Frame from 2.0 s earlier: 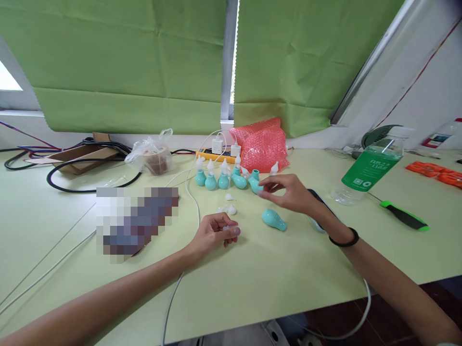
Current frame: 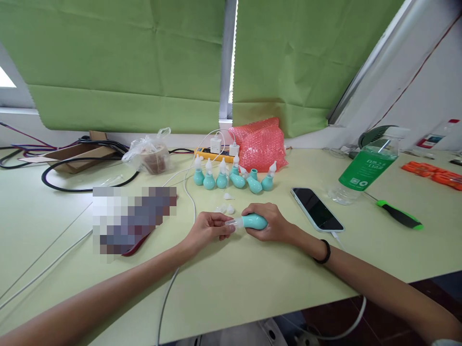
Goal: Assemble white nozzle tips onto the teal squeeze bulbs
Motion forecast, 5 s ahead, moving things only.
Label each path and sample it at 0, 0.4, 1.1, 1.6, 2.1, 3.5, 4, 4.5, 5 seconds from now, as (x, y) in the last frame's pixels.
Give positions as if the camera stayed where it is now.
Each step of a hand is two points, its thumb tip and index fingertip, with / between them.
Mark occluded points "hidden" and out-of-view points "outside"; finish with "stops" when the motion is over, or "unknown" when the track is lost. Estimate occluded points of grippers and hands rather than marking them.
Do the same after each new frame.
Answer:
teal squeeze bulb: (255, 222) (253, 224) (256, 215) (264, 205) (256, 214) (253, 222) (252, 228) (251, 226) (243, 240)
clear plastic connector: (235, 223) (235, 226) (237, 218) (249, 194) (237, 209) (235, 220) (234, 226) (235, 229) (232, 227)
white nozzle tip: (227, 196) (227, 196) (227, 196) (224, 199) (221, 202) (221, 216) (223, 225) (222, 226) (225, 221)
left hand: (238, 228)/(237, 226) (239, 233)/(240, 229) (236, 224)/(242, 207) (228, 198)/(236, 199) (222, 205)/(222, 200) (225, 219)/(225, 216) (230, 234)/(233, 228) (232, 234)/(233, 234) (231, 229)/(235, 224)
right hand: (250, 224)/(244, 218) (248, 228)/(241, 224) (244, 228)/(242, 219) (253, 200)/(251, 205) (240, 219)/(240, 210) (235, 230)/(235, 225) (239, 235)/(236, 223) (235, 240)/(234, 234) (234, 242)/(231, 233)

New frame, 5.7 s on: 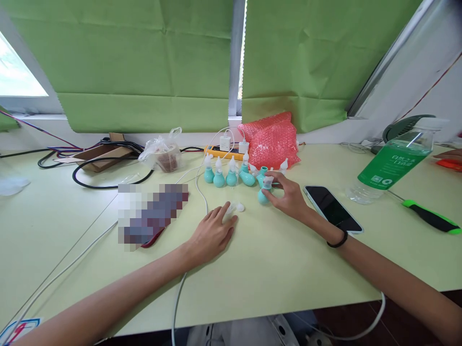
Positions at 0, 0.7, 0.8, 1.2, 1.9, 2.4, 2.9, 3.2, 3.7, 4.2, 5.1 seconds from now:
clear plastic connector: (231, 210) (231, 210) (231, 210) (231, 210) (226, 219) (237, 224) (237, 220) (237, 221) (237, 218) (237, 218) (232, 223)
left hand: (231, 229)/(239, 217) (223, 220)/(232, 210) (223, 220)/(232, 211) (224, 221)/(233, 213) (225, 222)/(232, 216) (235, 229)/(238, 224) (241, 226)/(241, 218) (240, 226)/(242, 218) (239, 222)/(242, 218) (239, 222)/(242, 216) (236, 226)/(238, 216)
right hand: (265, 190)/(263, 175) (242, 199)/(237, 200) (234, 193)/(234, 193) (234, 188)/(233, 191) (231, 213)/(228, 212) (246, 222)/(242, 223) (247, 221)/(241, 220) (247, 221)/(240, 218) (248, 215)/(243, 210) (248, 216)/(242, 213) (245, 228)/(236, 221)

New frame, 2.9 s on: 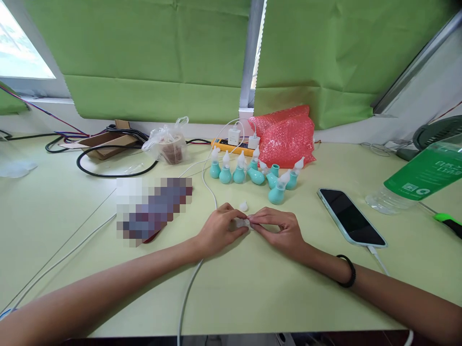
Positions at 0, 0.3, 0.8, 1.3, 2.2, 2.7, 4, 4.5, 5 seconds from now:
clear plastic connector: (243, 223) (243, 223) (244, 220) (243, 220) (238, 227) (238, 231) (235, 228) (237, 226) (242, 228)
left hand: (247, 229)/(247, 220) (245, 229)/(249, 220) (245, 225)/(248, 219) (246, 224)/(249, 218) (242, 229)/(245, 218) (240, 233)/(241, 224) (234, 231)/(242, 219) (235, 228)/(239, 216) (240, 229)/(240, 217)
right hand: (254, 225)/(248, 223) (254, 224)/(248, 221) (256, 218)/(250, 212) (256, 219)/(250, 215) (252, 232)/(242, 224) (241, 230)/(242, 219) (243, 227)/(240, 217) (242, 230)/(241, 222) (245, 229)/(241, 213)

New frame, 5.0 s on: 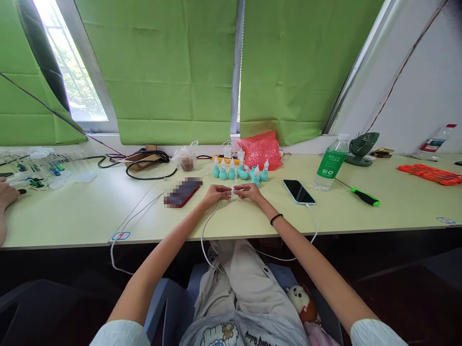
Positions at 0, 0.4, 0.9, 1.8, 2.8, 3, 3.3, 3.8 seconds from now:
clear plastic connector: (233, 192) (232, 193) (231, 193) (231, 194) (231, 193) (223, 190) (227, 180) (225, 186)
left hand: (232, 193)/(233, 191) (232, 189)/(233, 187) (233, 196)/(234, 190) (234, 196)/(234, 192) (234, 195)/(233, 190) (226, 190)/(227, 183) (229, 182)/(229, 176) (226, 187)/(225, 183)
right hand: (235, 193)/(233, 189) (236, 193)/(233, 190) (235, 194)/(232, 192) (236, 194)/(233, 192) (237, 185)/(237, 186) (251, 157)/(250, 155) (257, 163)/(254, 158) (253, 154)/(253, 151)

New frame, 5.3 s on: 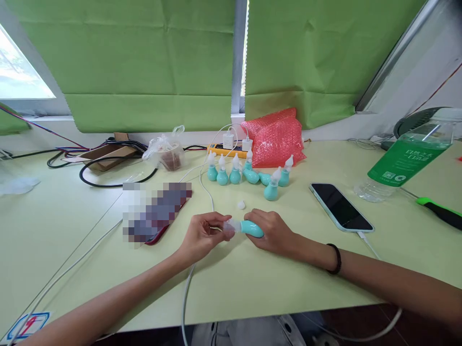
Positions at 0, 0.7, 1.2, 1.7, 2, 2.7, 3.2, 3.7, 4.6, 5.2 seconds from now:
clear plastic connector: (232, 227) (234, 232) (217, 204) (230, 220) (232, 225) (235, 235) (232, 223) (228, 175) (230, 179) hidden
white nozzle tip: (242, 205) (242, 205) (242, 207) (242, 209) (243, 221) (245, 233) (241, 216) (228, 167) (212, 222) (212, 222)
teal squeeze bulb: (252, 229) (253, 230) (228, 223) (214, 228) (216, 231) (220, 243) (218, 233) (226, 189) (225, 199) (225, 199)
teal bulb with white nozzle: (252, 176) (252, 176) (252, 176) (252, 176) (252, 176) (252, 176) (252, 176) (252, 176) (249, 177) (248, 156)
left hand: (236, 235)/(233, 223) (238, 240)/(237, 228) (221, 205)/(229, 203) (234, 226)/(232, 223) (237, 233)/(239, 226) (239, 243)/(244, 231) (236, 231)/(238, 212) (230, 234)/(239, 217) (229, 238)/(240, 229) (226, 238)/(226, 239)
right hand: (249, 229)/(245, 225) (246, 251)/(251, 240) (241, 215)/(235, 202) (242, 218)/(240, 209) (245, 231)/(241, 219) (249, 245)/(250, 235) (240, 231)/(240, 219) (223, 174)/(232, 173) (245, 176)/(244, 174) (247, 155)/(251, 154)

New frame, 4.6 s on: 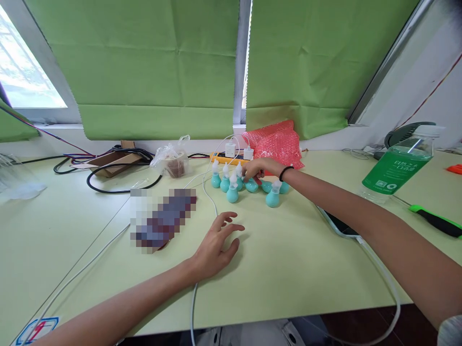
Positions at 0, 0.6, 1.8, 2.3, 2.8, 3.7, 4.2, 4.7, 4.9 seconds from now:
teal bulb with white nozzle: (251, 185) (251, 164) (247, 236) (251, 226) (260, 212) (271, 191) (254, 182) (271, 187) (264, 225)
teal bulb with white nozzle: (239, 182) (239, 182) (239, 182) (239, 182) (243, 198) (250, 200) stops
left hand: (236, 242)/(246, 233) (233, 242)/(232, 243) unknown
right hand: (248, 183)/(247, 181) (251, 163)/(254, 162) (240, 240)/(236, 230) (250, 223)/(244, 217) (254, 217)/(248, 206) (259, 188)/(259, 184) (248, 185)/(247, 175) (260, 191)/(264, 176) (256, 225)/(256, 224)

